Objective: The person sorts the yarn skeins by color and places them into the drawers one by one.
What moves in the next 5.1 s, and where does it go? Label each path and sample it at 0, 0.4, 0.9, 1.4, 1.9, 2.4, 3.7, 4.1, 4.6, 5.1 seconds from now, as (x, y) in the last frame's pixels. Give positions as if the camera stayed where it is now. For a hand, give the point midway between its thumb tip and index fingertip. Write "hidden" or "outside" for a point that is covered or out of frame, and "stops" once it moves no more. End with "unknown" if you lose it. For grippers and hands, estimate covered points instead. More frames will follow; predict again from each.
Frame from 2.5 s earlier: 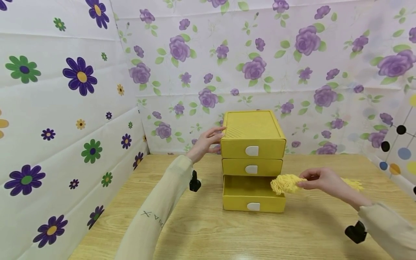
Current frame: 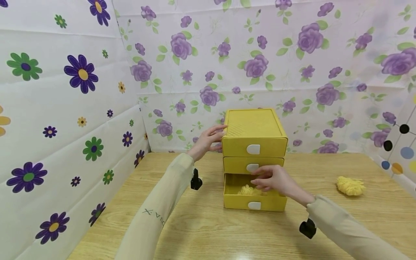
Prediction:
yellow yarn skein: (350, 186) (350, 186) (350, 186) (350, 186) (350, 186) (350, 186) (341, 183) (326, 178) (309, 175) (293, 178)
right hand: (249, 178) (262, 173) (287, 168) (310, 163) (329, 166) (341, 174) (334, 181) (318, 176) (302, 174) (288, 176)

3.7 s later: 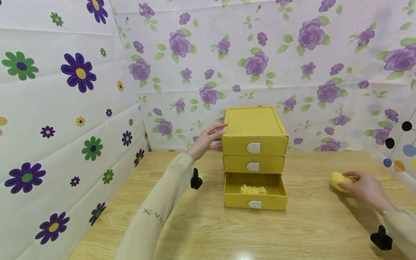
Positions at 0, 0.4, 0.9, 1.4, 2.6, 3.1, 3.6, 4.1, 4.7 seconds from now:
yellow yarn skein: (343, 182) (327, 177) (310, 174) (294, 177) (274, 182) (268, 188) stops
right hand: (335, 179) (319, 174) (303, 172) (289, 175) (269, 177) (270, 174) (263, 187) (258, 200) (256, 202)

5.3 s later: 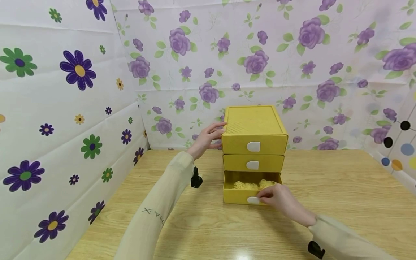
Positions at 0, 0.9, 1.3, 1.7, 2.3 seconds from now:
yellow drawer with white handle: (254, 191) (252, 182) (251, 179) (251, 178) hidden
right hand: (254, 197) (252, 186) (252, 182) (252, 179) unknown

